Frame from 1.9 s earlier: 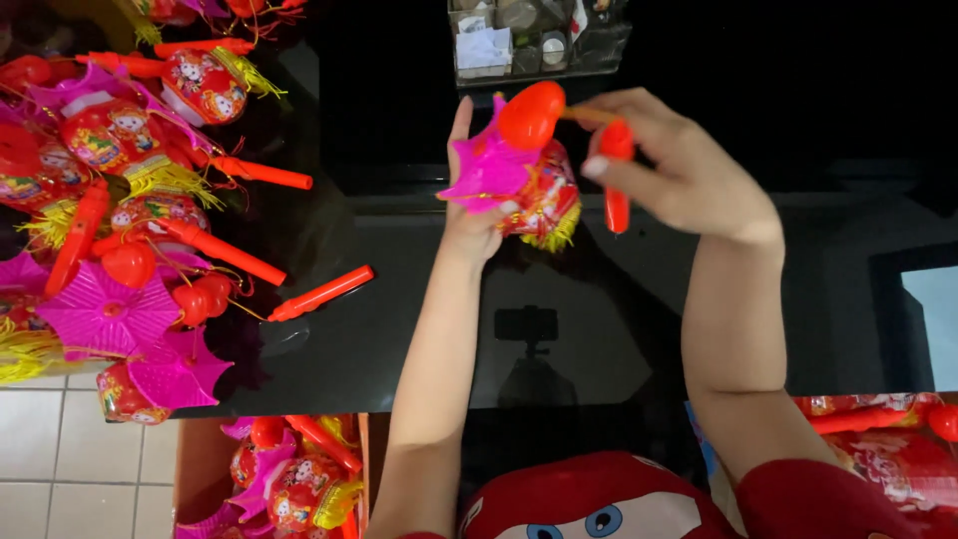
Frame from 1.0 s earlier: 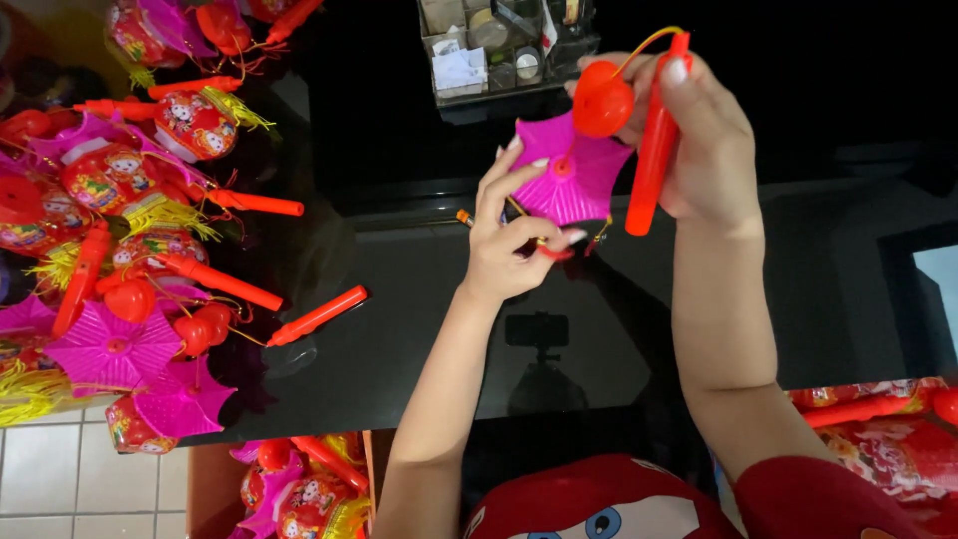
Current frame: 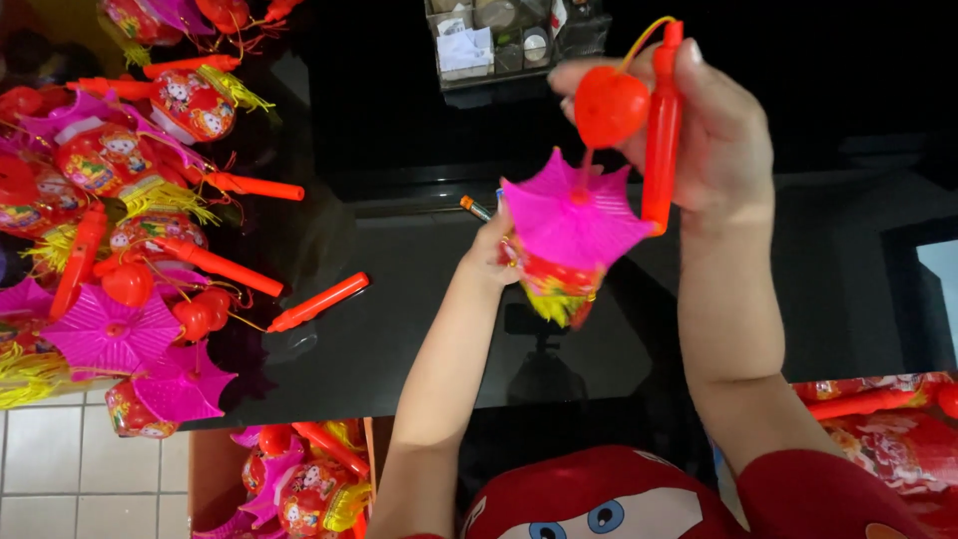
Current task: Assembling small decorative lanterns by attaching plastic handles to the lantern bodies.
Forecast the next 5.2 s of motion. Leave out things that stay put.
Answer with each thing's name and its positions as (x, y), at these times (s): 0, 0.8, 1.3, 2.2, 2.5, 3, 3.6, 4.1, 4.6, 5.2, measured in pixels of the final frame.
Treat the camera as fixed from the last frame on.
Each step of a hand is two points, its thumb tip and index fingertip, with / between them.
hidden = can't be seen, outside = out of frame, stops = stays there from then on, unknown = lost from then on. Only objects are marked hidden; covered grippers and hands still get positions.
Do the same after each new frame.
red lantern with pink roof and yellow tassel: (569, 243) (519, 217) (528, 187) (571, 115) (551, 169) (549, 165) (563, 138) (554, 185) (508, 155) (578, 217)
red plastic handle tube: (662, 135) (634, 148) (674, 144) (729, 126) (700, 147) (698, 143) (676, 140) (673, 142) (636, 151) (726, 107)
left hand: (517, 189)/(567, 171) (489, 131)/(529, 113) (487, 145)/(520, 127) (476, 159)/(489, 159) (547, 244)/(556, 206) (558, 259)/(582, 247) (565, 230)/(580, 250) (475, 182)/(535, 155) (514, 219)/(505, 147) (547, 277)/(552, 197)
right hand: (685, 46)/(613, 87) (575, 180)/(574, 164) (603, 145)/(617, 139) (654, 78)/(685, 95) (627, 128)/(649, 132) (622, 116)/(650, 126) (636, 97)/(648, 108) (608, 129)/(628, 127) (597, 219)/(587, 79) (702, 152)/(725, 66)

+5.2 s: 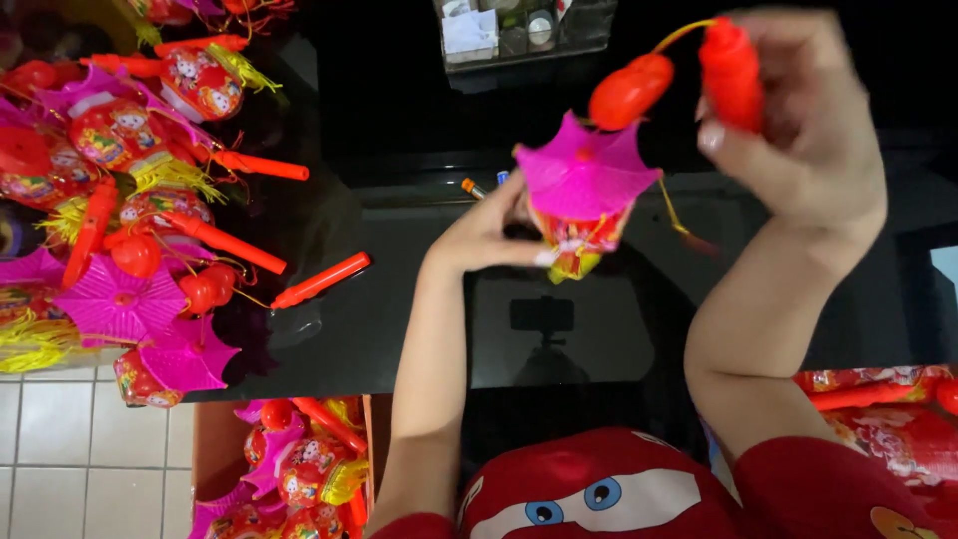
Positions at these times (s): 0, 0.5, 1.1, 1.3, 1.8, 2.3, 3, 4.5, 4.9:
red lantern with pink roof and yellow tassel: (581, 195) (532, 328) (487, 320) (481, 316) (470, 328) (423, 327) stops
red plastic handle tube: (732, 78) (653, 239) (622, 236) (631, 262) (593, 278) (610, 291) (561, 277) (573, 281) (570, 277)
left hand: (548, 254)/(556, 174) (493, 341)/(510, 190) (478, 314)/(508, 279) (477, 310)/(489, 284) (481, 341)/(418, 310) (589, 307)/(570, 271) (533, 265)/(540, 236) stops
right hand: (706, 125)/(732, 36) (674, 267)/(618, 204) (637, 224)/(613, 192) (639, 254)/(622, 224) (605, 271)/(592, 241) (616, 296)/(611, 269) (601, 305)/(581, 298) (593, 308)/(603, 283) (597, 307)/(601, 284)

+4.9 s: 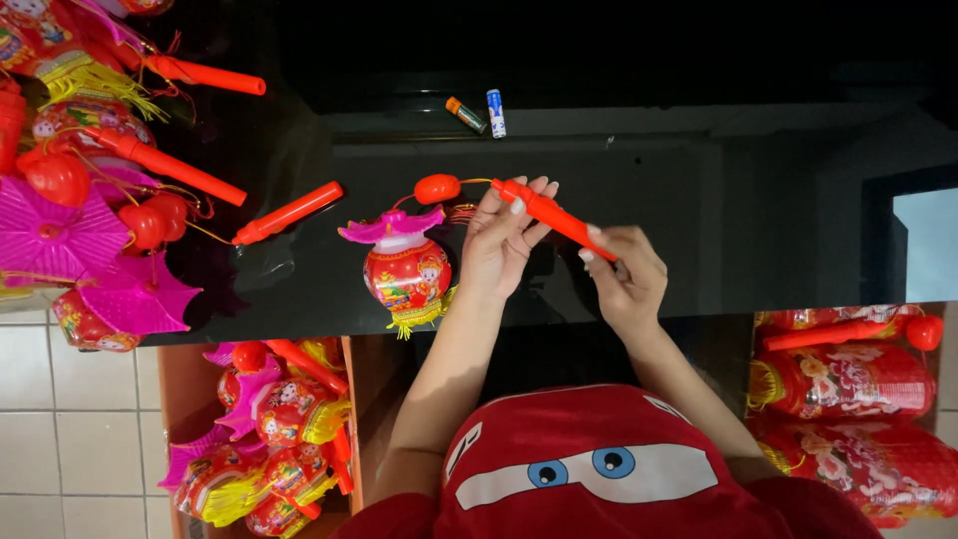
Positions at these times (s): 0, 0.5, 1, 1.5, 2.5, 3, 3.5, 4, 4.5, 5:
red plastic handle tube: (558, 220) (552, 217) (546, 220) (556, 218) (509, 199) (527, 184) (522, 193) (522, 195) (504, 209) (515, 197)
blue and white battery: (495, 114) (495, 114) (495, 114) (495, 114) (542, 105) (560, 122) (556, 135) hidden hidden hidden
orange and dark green battery: (465, 115) (465, 115) (465, 115) (465, 115) (465, 115) (465, 115) (465, 115) (465, 115) (473, 110) (555, 149)
left hand: (521, 205)/(523, 178) (518, 201)/(520, 179) (502, 199)/(505, 181) (537, 209)/(526, 205) (497, 185)/(484, 196) (525, 177)/(499, 183) (529, 193)/(494, 195) (520, 195)/(487, 200) (497, 203)/(478, 207) (512, 196)/(487, 202)
right hand: (586, 253)/(592, 228) (578, 250)/(587, 229) (581, 252)/(580, 231) (566, 258)/(592, 238) (546, 125)/(538, 108) (576, 122)/(566, 99) (575, 126)/(572, 109) (555, 144)/(535, 121) (476, 118)/(482, 101) (566, 150)/(553, 132)

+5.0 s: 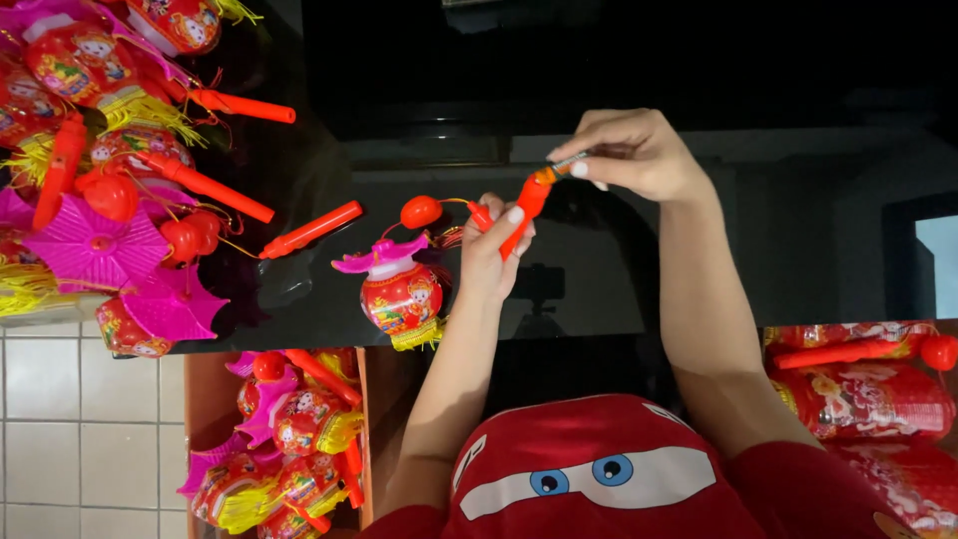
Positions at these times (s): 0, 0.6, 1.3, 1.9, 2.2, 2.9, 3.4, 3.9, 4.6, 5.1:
red plastic handle tube: (524, 214) (546, 204) (582, 184) (577, 178) (577, 179) (577, 172) (577, 186) (580, 181) (582, 191) (589, 177)
left hand: (521, 213)/(498, 219) (527, 189)/(534, 201) (529, 130)/(539, 122) (555, 143)/(553, 124) (557, 145)/(554, 122) (566, 153)/(563, 126) (561, 152)/(559, 125) (563, 156)/(563, 129) (561, 155)/(566, 125) (592, 220)/(576, 165)
right hand: (571, 169)/(558, 152) (539, 211)/(544, 199) (573, 188)/(576, 156) (575, 188)/(582, 161) (564, 205)/(599, 170) (587, 190)/(587, 168) (579, 191)/(589, 150) (571, 199)/(594, 165) (598, 183)/(571, 176) (589, 187)/(587, 165)

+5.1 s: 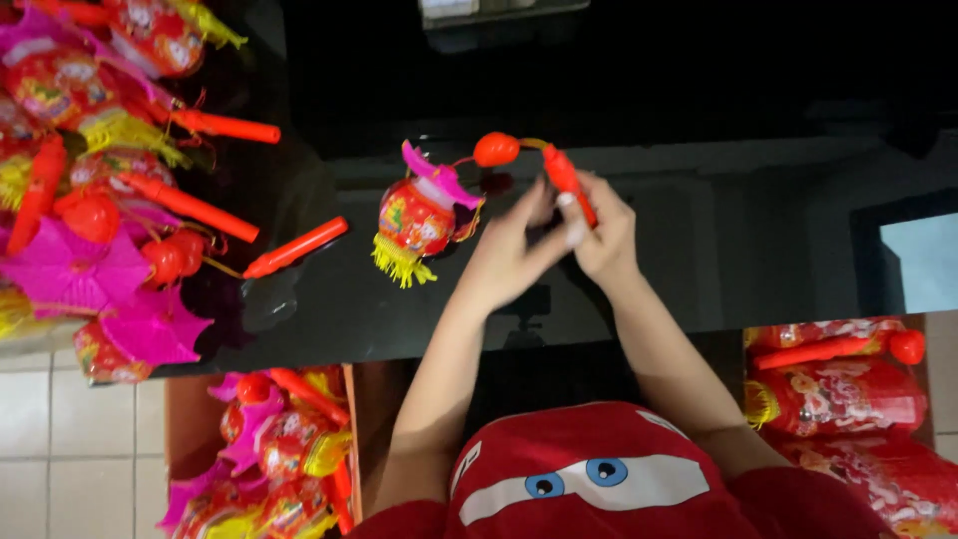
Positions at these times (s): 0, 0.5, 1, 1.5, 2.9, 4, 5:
red lantern with pink roof and yellow tassel: (419, 216) (454, 186) (496, 191) stops
red plastic handle tube: (569, 186) (571, 207) (581, 199) (576, 203) stops
left hand: (572, 226)/(556, 174) (480, 224)/(416, 124) (475, 200)/(488, 168) (480, 203)/(487, 163) (477, 209)/(478, 156) stops
right hand: (568, 196)/(566, 175) (579, 188)/(552, 186) (590, 180)/(558, 175) (580, 190)/(553, 192) (582, 189)/(552, 186) (579, 188)/(554, 174) (572, 192)/(549, 177)

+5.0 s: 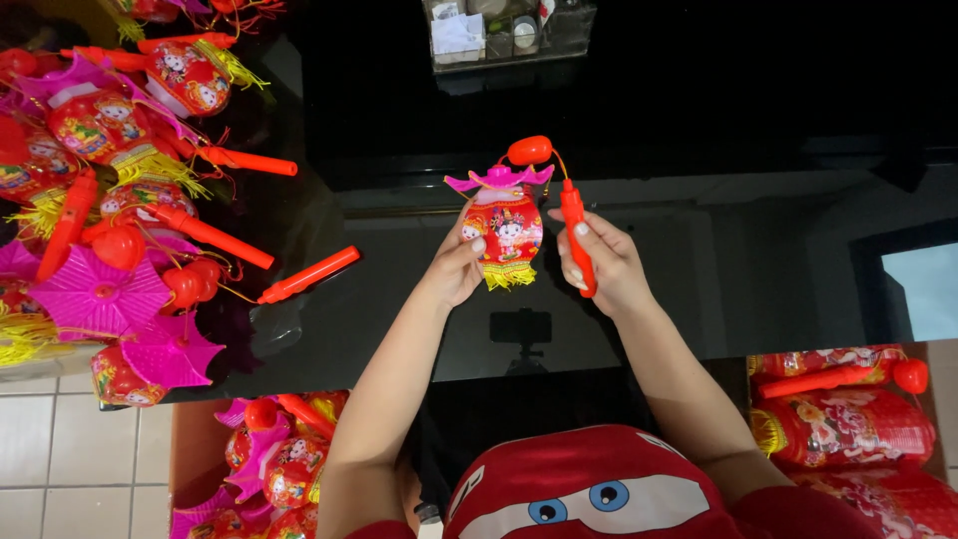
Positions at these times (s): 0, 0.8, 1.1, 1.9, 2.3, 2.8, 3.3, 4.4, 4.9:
red lantern with pink roof and yellow tassel: (504, 228) (501, 224) (486, 236) (457, 232) stops
red plastic handle tube: (578, 240) (577, 241) (580, 245) (591, 231) (584, 221) (585, 217) (583, 217) (577, 231) (582, 241)
left hand: (482, 241)/(485, 194) (484, 240)/(478, 191) (502, 241)/(460, 214) (587, 200)/(592, 184) (549, 197)/(557, 180) (541, 195)/(551, 175) (538, 195)/(549, 175) (537, 198)/(551, 183) (523, 183)/(536, 178)
right hand: (578, 227)/(556, 213) (579, 228)/(554, 224) (579, 229)/(559, 220) (603, 235)/(589, 214) (601, 236)/(604, 228) (607, 239)/(621, 217) (610, 240)/(626, 222) (588, 256)/(598, 238) (580, 253)/(595, 242)

